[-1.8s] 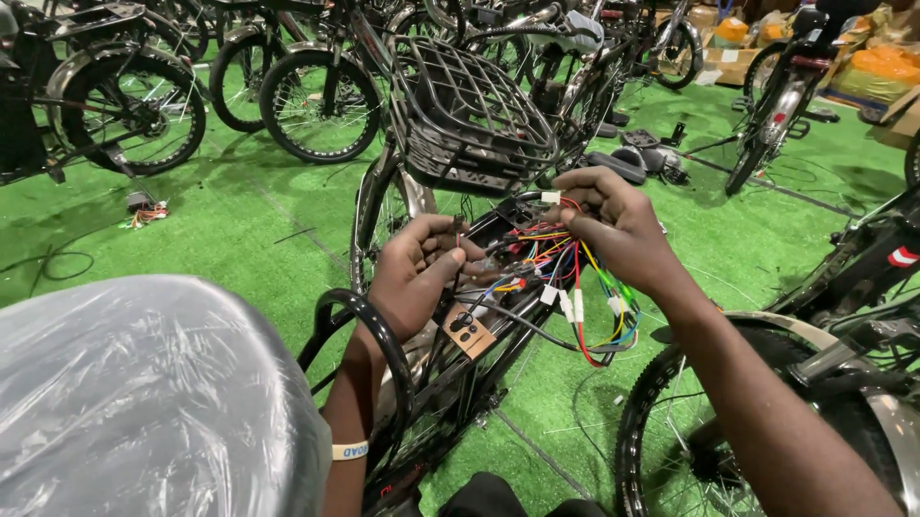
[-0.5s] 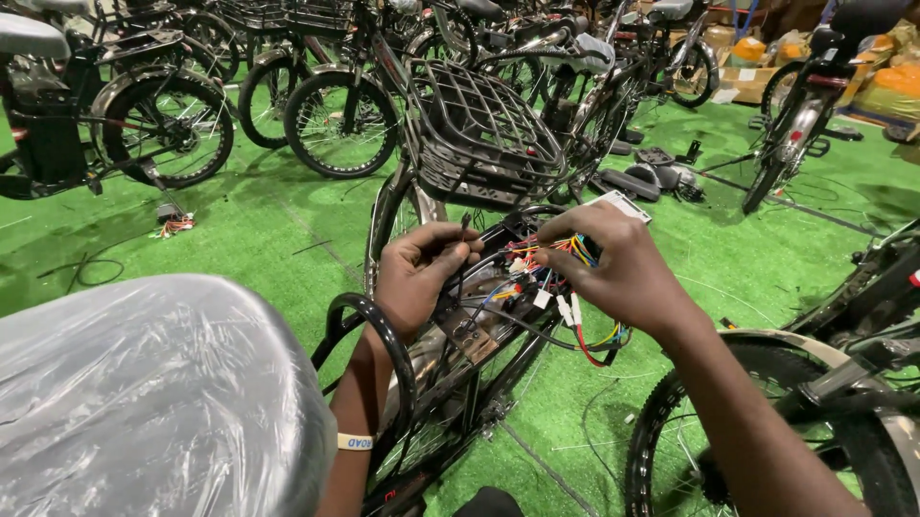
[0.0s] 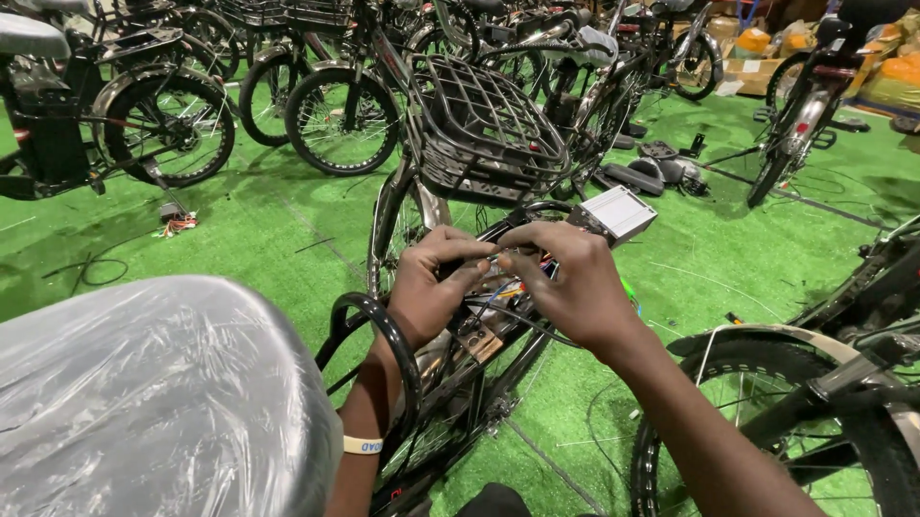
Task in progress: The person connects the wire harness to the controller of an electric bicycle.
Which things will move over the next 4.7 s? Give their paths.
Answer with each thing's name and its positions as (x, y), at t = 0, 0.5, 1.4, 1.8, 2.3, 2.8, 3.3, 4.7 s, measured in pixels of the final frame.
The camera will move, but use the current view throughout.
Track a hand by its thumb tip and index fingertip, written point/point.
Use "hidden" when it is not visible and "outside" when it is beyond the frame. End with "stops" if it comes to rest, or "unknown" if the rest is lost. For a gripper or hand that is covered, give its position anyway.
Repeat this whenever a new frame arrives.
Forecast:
black harness cable with small connectors: (474, 264) (481, 260) (488, 264) (487, 262) (490, 263) (493, 265) (494, 267) (503, 280)
left hand: (487, 269)/(495, 251) (491, 275)/(491, 248) (477, 272)/(474, 237) (477, 274)/(474, 238) (476, 274)/(476, 239) (482, 277)/(481, 242) (482, 280)/(482, 244) (500, 281)/(508, 271)
right hand: (509, 262)/(503, 245) (519, 262)/(507, 245) (513, 265)/(507, 232) (515, 261)/(510, 233) (523, 259)/(514, 232) (533, 267)/(521, 242) (532, 266)/(528, 237) (512, 284)/(515, 260)

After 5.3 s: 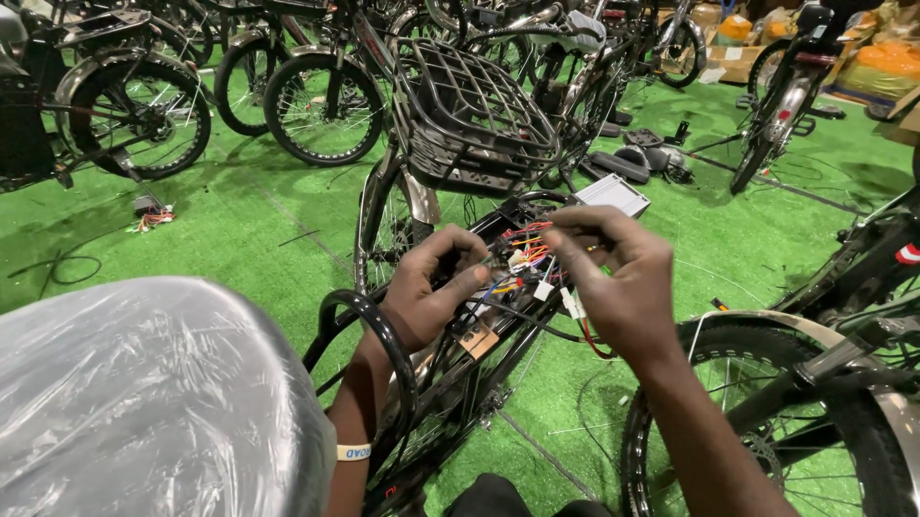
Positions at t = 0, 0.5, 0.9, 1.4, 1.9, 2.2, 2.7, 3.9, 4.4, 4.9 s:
black harness cable with small connectors: (477, 264) (482, 243) (479, 247) (476, 247) (468, 247) (470, 248) (476, 250) (476, 251) (488, 249) (486, 251)
left hand: (488, 271)/(491, 260) (477, 240)/(486, 248) (490, 257)/(489, 254) (502, 280)/(501, 255) (486, 261)/(485, 244) (481, 254)/(482, 235) (478, 251)/(482, 236) (475, 244)/(473, 236) (474, 246)/(496, 234) (480, 251)/(488, 245)
right hand: (553, 236)/(554, 218) (574, 244)/(568, 228) (578, 247)/(558, 235) (558, 351)/(564, 297) (568, 315)/(574, 267) (602, 314)/(623, 284) (608, 299)/(609, 272) (501, 252)/(502, 242) (510, 234)/(520, 245) (514, 232)/(522, 246)

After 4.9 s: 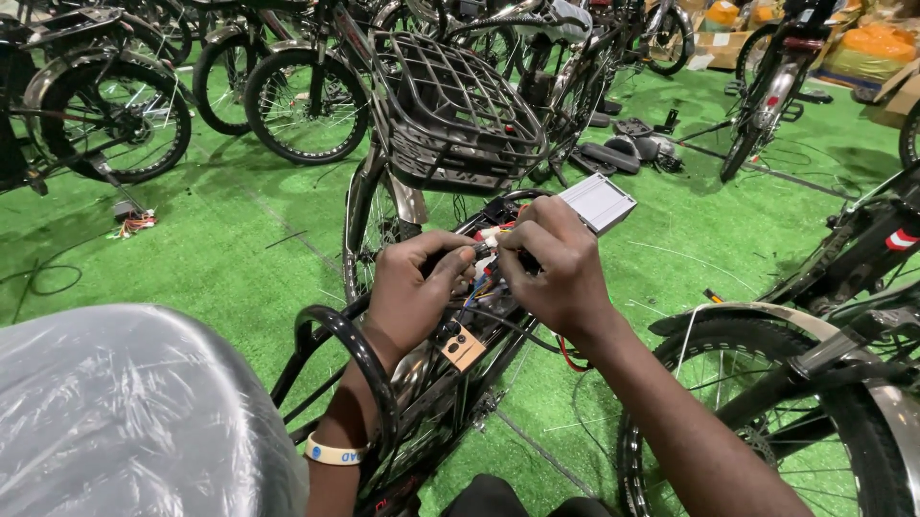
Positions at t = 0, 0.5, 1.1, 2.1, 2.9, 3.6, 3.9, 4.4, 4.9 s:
black harness cable with small connectors: (474, 253) (479, 257) (477, 268) (477, 270) (455, 249) (458, 260) (462, 263) (461, 261) (456, 255)
left hand: (468, 253)/(476, 246) (468, 252)/(477, 253) (472, 266)/(481, 273) (472, 268)/(483, 270) (451, 239)/(462, 236) (454, 258)/(474, 246) (455, 266)/(461, 233) (453, 269)/(452, 238) (447, 260)/(441, 239)
right hand: (503, 232)/(512, 248) (505, 240)/(512, 257) (499, 247)/(503, 256) (492, 264)/(500, 263) (570, 239)/(569, 231) (554, 261)/(553, 247) stops

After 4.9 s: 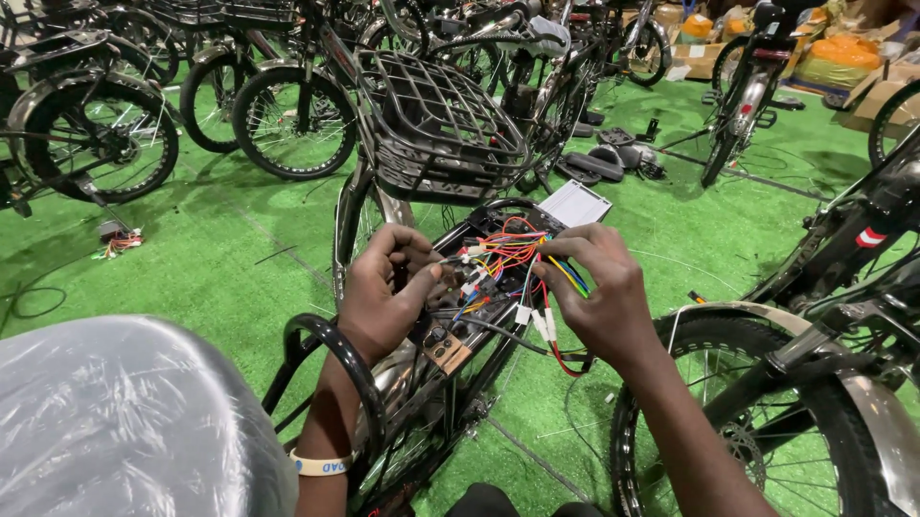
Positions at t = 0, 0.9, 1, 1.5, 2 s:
silver controller box with multicoloured wires: (569, 211) (524, 203) (523, 204) (489, 200) (489, 200)
black harness cable with small connectors: (444, 264) (419, 258) (410, 263) (378, 270) (378, 270)
left hand: (434, 269)/(428, 249) (424, 255)/(434, 238) (408, 246)/(424, 231) (332, 431)/(354, 407) (314, 504)/(328, 491)
right hand: (540, 265)/(541, 251) (539, 283)/(552, 229) (590, 266)/(558, 235) (572, 323)/(605, 288) (417, 426)/(435, 372)

